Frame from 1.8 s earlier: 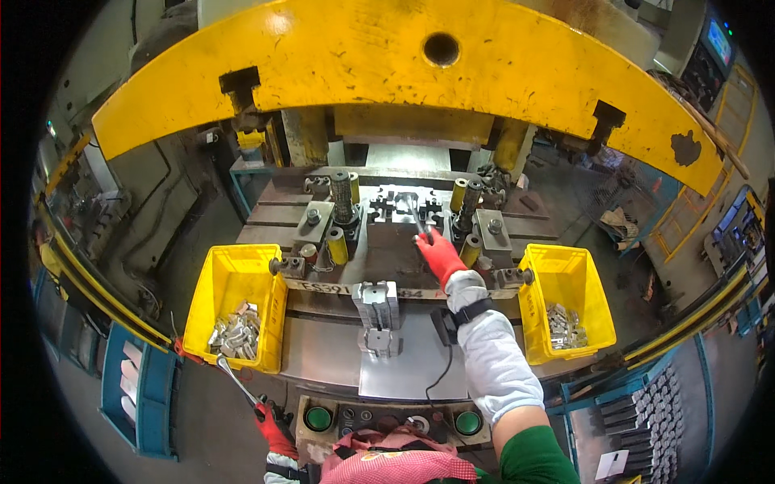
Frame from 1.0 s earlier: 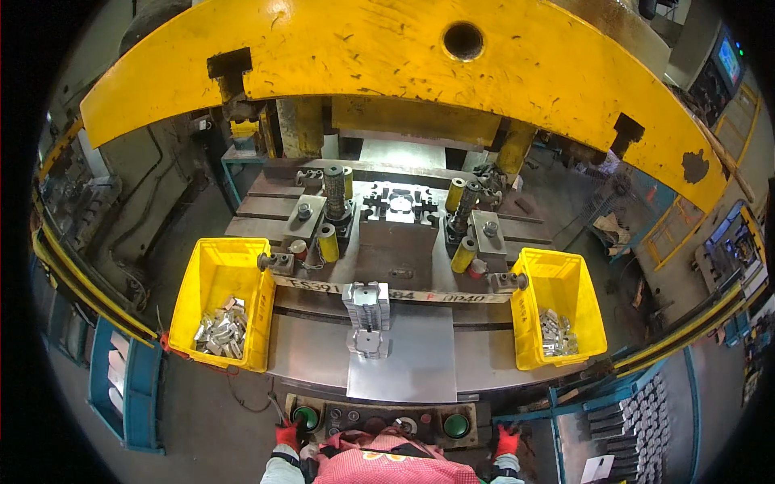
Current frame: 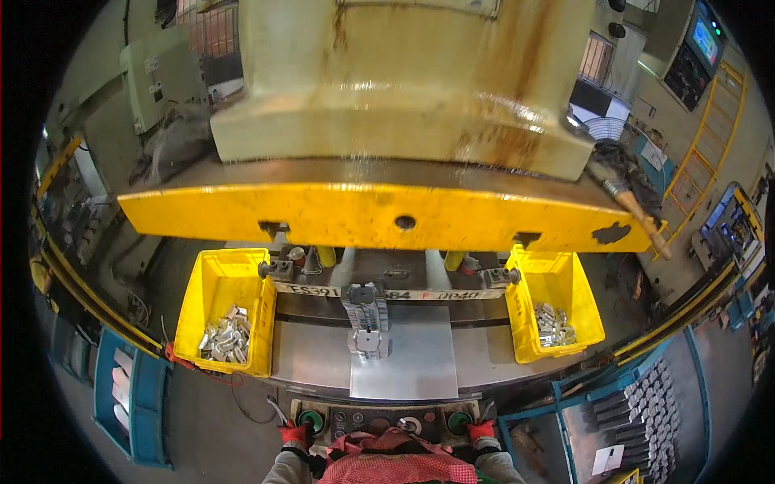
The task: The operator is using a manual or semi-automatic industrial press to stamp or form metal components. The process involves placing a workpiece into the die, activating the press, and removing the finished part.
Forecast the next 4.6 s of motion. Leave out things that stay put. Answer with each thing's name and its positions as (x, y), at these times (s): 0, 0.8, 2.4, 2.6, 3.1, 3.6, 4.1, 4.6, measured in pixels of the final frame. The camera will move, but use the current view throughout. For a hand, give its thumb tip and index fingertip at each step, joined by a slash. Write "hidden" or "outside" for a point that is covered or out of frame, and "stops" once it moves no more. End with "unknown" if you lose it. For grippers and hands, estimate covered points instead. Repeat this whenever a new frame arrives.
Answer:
metal magnetic pickup wand: (279, 411) (198, 395) (239, 365) (234, 372) (234, 384) (269, 421) (277, 413) (283, 408)
metal magnetic pickup wand: (488, 411) (577, 369) (390, 345) (412, 279) (410, 218) (557, 381) (487, 410) (493, 413)
small flat metal blank: hidden hidden (371, 316) (386, 244) (389, 203) stops
left hand: (302, 423)/(282, 420) (232, 410)/(218, 411) (274, 401)/(269, 389) (269, 402)/(265, 392) (263, 409)/(261, 402) (285, 430)/(283, 433) (308, 425)/(291, 426) (312, 421)/(293, 420)
right hand: (461, 423)/(488, 419) (557, 379)/(557, 377) (409, 378)/(405, 365) (427, 316)/(421, 301) (415, 235)/(416, 236) (530, 392)/(546, 395) (464, 424)/(487, 419) (468, 424)/(494, 422)

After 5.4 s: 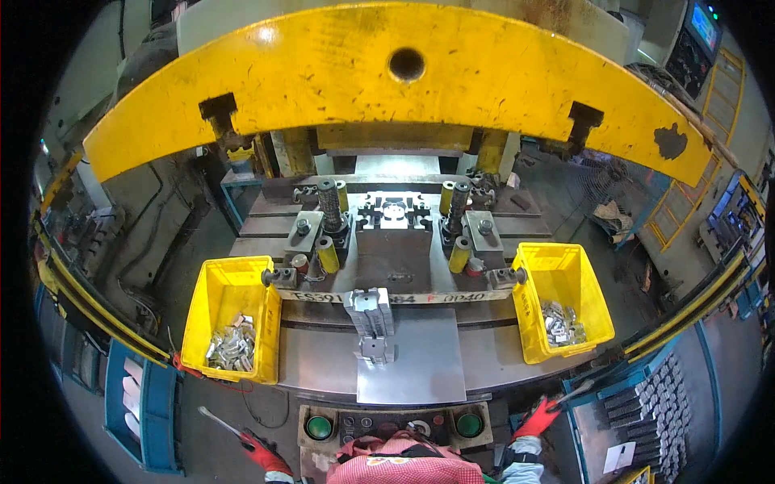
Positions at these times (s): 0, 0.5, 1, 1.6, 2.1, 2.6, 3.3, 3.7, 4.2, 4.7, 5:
metal magnetic pickup wand: (223, 425) (386, 220) (246, 325) (270, 350) (280, 350) (267, 363) (256, 412) (296, 415) (292, 417) (293, 414) (260, 431)
metal magnetic pickup wand: (569, 396) (414, 220) (567, 324) (401, 367) (433, 242) (416, 225) (552, 407) (500, 410) (501, 412) (504, 411) (535, 407)
small flat metal blank: hidden hidden (381, 347) (380, 347) (409, 215) (395, 212) stops
left hand: (246, 436)/(243, 431) (382, 233)/(390, 244) (265, 364)/(266, 355) (290, 384)/(290, 378) (300, 388)/(298, 378) (288, 398)/(285, 391) (273, 418)/(273, 420) (319, 424)/(300, 426) (320, 426)/(294, 427) (322, 423)/(302, 424) (273, 436)/(282, 438)
right hand: (547, 398)/(555, 398) (410, 242)/(417, 229) (552, 349)/(553, 343) (414, 400)/(415, 380) (442, 276)/(439, 263) (419, 247)/(424, 243) (536, 415)/(546, 413) (475, 426)/(506, 418) (477, 427)/(508, 420) (478, 426)/(509, 420) (523, 412)/(523, 415)

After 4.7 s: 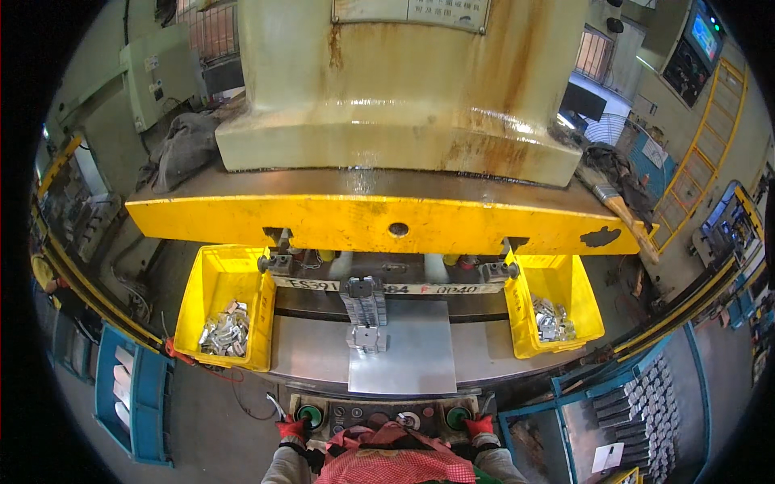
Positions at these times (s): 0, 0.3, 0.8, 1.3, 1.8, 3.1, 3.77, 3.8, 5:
metal magnetic pickup wand: (277, 407) (245, 424) (357, 214) (282, 267) (242, 369) (254, 334) (251, 358) (249, 359) (279, 401)
metal magnetic pickup wand: (488, 405) (519, 401) (419, 215) (531, 270) (495, 332) (383, 360) (404, 210) (401, 211) (485, 402)
small flat metal blank: hidden hidden (368, 337) (368, 337) (368, 337) (373, 339) (397, 192) (396, 195) (390, 202)
left hand: (306, 417)/(286, 417) (257, 430)/(267, 432) (352, 237)/(363, 241) (287, 311)/(290, 297) (249, 387)/(253, 377) (267, 371)/(269, 363) (272, 392)/(270, 385) (273, 396)/(269, 389) (307, 417)/(278, 415)
right hand: (463, 420)/(494, 414) (507, 406)/(508, 409) (419, 245)/(423, 231) (510, 308)/(525, 291) (487, 375)/(504, 353) (385, 395)/(394, 374) (408, 239)/(409, 235) (404, 232)/(404, 231) (462, 417)/(487, 412)

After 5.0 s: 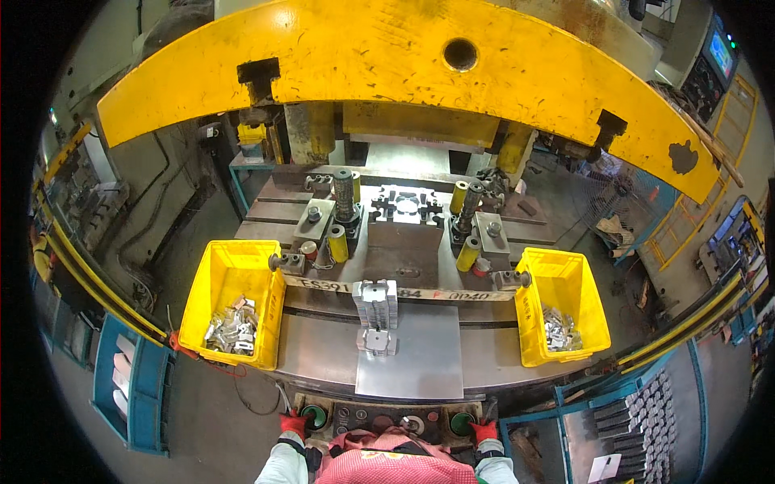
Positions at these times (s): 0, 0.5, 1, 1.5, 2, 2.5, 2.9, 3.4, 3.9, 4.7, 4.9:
metal magnetic pickup wand: (285, 398) (282, 399) (283, 396) (208, 376) (397, 212) (235, 329) (260, 333) (254, 345) (245, 363) (275, 410) (283, 401)
metal magnetic pickup wand: (490, 409) (490, 410) (491, 411) (583, 374) (421, 214) (566, 343) (392, 362) (436, 222) (424, 215) (545, 409) (489, 414)
small flat metal blank: hidden hidden hidden (380, 342) (380, 342) (380, 342) (379, 341) (421, 199) (401, 205) (410, 205) (410, 205)
left hand: (312, 416)/(282, 411) (310, 417)/(278, 411) (310, 415)/(283, 409) (234, 396)/(234, 392) (391, 225)/(395, 234) (250, 363)/(257, 358) (282, 376)/(280, 362) (286, 384)/(283, 370) (277, 399)/(272, 386) (292, 421)/(286, 421) (307, 415)/(285, 415)
right hand: (467, 422)/(492, 418) (467, 425)/(491, 423) (466, 424)/(492, 423) (561, 385)/(568, 384) (419, 230)/(417, 229) (551, 365)/(552, 361) (401, 393)/(406, 373) (444, 248)/(441, 242) (437, 229)/(432, 234) (524, 418)/(538, 419) (478, 422)/(496, 420)

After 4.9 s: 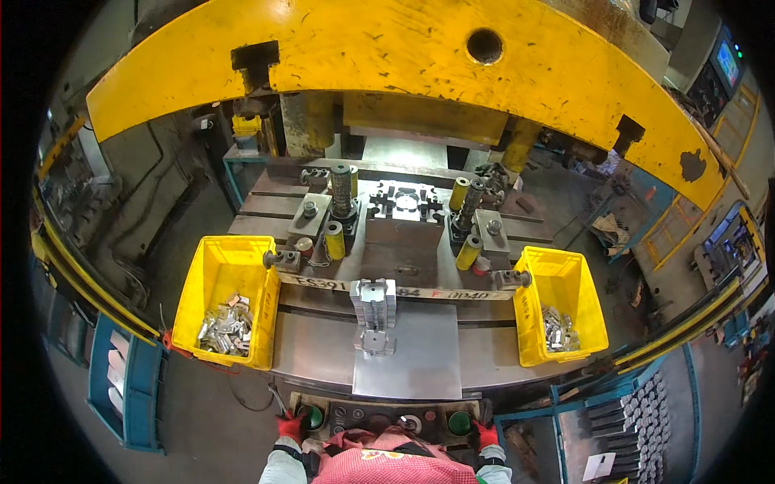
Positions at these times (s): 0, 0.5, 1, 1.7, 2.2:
metal magnetic pickup wand: (279, 399) (277, 397) (276, 394) (194, 361) (402, 205)
metal magnetic pickup wand: (486, 413) (486, 410) (486, 411) (587, 365) (425, 208)
left hand: (303, 413)/(281, 413) (307, 414)/(275, 409) (307, 414)/(276, 407) (224, 386)/(228, 384) (396, 216)/(404, 224)
right hand: (475, 420)/(492, 418) (463, 424)/(488, 419) (463, 425)/(485, 421) (570, 376)/(567, 370) (425, 230)/(425, 226)

